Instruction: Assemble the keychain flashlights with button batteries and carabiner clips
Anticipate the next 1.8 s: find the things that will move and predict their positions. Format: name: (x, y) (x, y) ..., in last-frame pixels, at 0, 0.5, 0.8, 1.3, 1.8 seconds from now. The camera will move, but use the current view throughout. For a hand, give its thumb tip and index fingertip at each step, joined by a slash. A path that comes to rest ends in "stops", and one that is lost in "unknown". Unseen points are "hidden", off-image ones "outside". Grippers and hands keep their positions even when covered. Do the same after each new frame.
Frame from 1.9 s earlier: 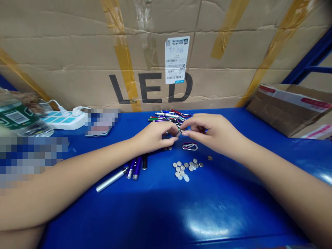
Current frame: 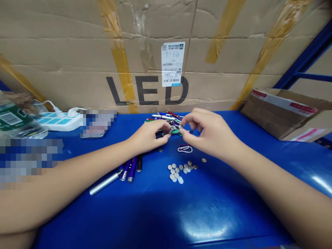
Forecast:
silver button battery: (180, 127) (171, 130) (170, 130) hidden hidden
right hand: (185, 132)/(181, 128) (178, 132)/(177, 130) (177, 132)/(176, 132) (185, 131)/(184, 128) (196, 167)/(192, 176)

